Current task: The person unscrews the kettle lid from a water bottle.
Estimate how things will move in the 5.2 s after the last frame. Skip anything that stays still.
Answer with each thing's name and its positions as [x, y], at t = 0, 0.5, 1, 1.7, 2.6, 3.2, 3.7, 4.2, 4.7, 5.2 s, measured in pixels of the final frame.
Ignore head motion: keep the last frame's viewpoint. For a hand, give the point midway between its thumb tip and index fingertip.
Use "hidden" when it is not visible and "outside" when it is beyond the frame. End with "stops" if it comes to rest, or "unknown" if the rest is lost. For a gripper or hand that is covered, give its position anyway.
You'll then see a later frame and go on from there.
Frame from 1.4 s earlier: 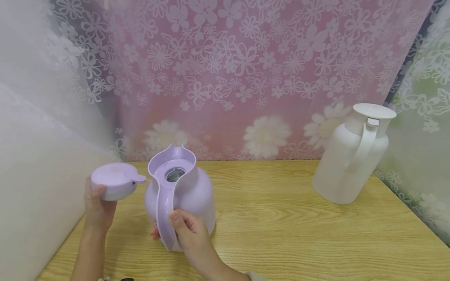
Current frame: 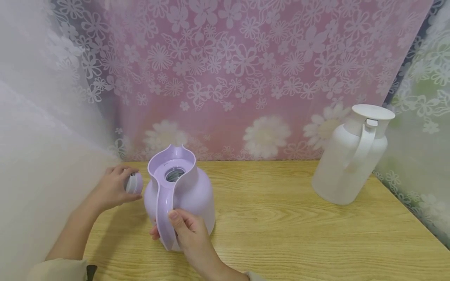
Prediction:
purple kettle lid: [134, 184] [140, 203] [141, 212] [139, 214] [136, 214] [136, 209] stops
left hand: [145, 183] [151, 202] [150, 212] [152, 215] [157, 199] [145, 179] [134, 157] [160, 156] [244, 188] [296, 191]
right hand: [169, 217] [169, 217] [169, 216] [168, 216] [169, 216] [169, 215] [181, 214] [229, 201] [306, 181] [366, 169]

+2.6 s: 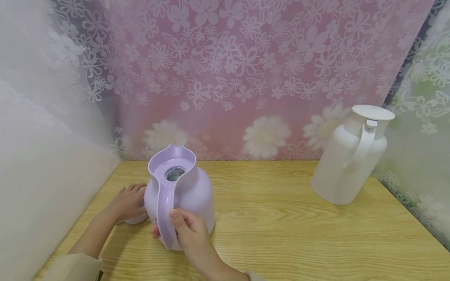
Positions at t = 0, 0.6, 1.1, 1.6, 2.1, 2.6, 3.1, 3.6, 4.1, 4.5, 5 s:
left hand: [157, 198] [145, 179] [134, 156] [160, 156] [244, 188] [296, 191] [316, 167] [326, 158] [336, 163] stops
right hand: [170, 216] [169, 215] [181, 214] [229, 200] [305, 181] [366, 170] [394, 161] [383, 159] [376, 161] stops

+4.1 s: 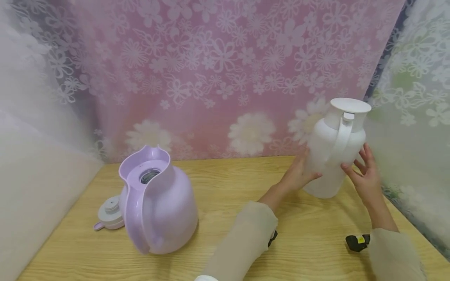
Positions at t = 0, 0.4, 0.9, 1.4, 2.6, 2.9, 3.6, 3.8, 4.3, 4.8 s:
white thermos kettle: [334, 152] [335, 151] [335, 151] [332, 151] [318, 156] [313, 157] [299, 160] [297, 161] [286, 166] [275, 172]
white kettle lid: [350, 107] [350, 107] [350, 107] [350, 107] [336, 104] [332, 105] [320, 107] [317, 107] [304, 113] [289, 120]
left hand: [318, 158] [319, 159] [319, 160] [316, 161] [304, 169] unknown
right hand: [357, 155] [354, 155] [355, 156] [353, 156] [343, 163] [338, 165] [328, 170] [324, 170] [313, 175] [302, 179]

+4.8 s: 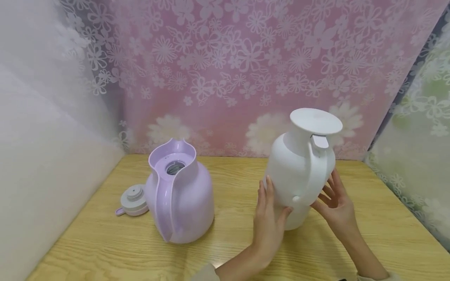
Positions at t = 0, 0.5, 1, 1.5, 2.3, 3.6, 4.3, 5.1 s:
white thermos kettle: [299, 173] [292, 180] [294, 185] [298, 186] [301, 187] stops
white kettle lid: [316, 123] [307, 131] [305, 136] [310, 137] [317, 139] stops
left hand: [284, 192] [280, 199] [283, 203] [288, 205] [290, 206] [280, 191] [289, 151] [334, 152]
right hand: [325, 183] [319, 189] [321, 193] [326, 192] [329, 195] [346, 188] [339, 188] [322, 190]

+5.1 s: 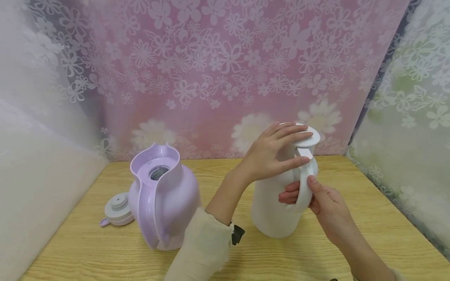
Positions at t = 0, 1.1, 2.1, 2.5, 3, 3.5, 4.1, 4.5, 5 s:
left hand: [311, 148] [313, 148] [324, 148] [330, 145] [315, 138] [301, 143] [302, 142] [307, 142] [318, 142]

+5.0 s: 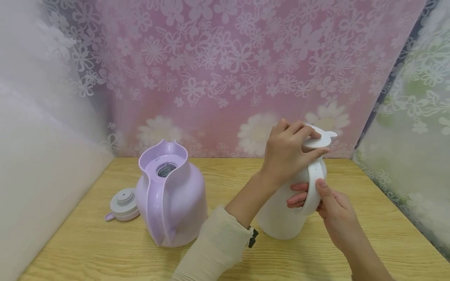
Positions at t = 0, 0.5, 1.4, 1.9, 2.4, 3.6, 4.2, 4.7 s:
left hand: [326, 144] [308, 140] [320, 145] [317, 143] [308, 141] [313, 141] [307, 141] [317, 144]

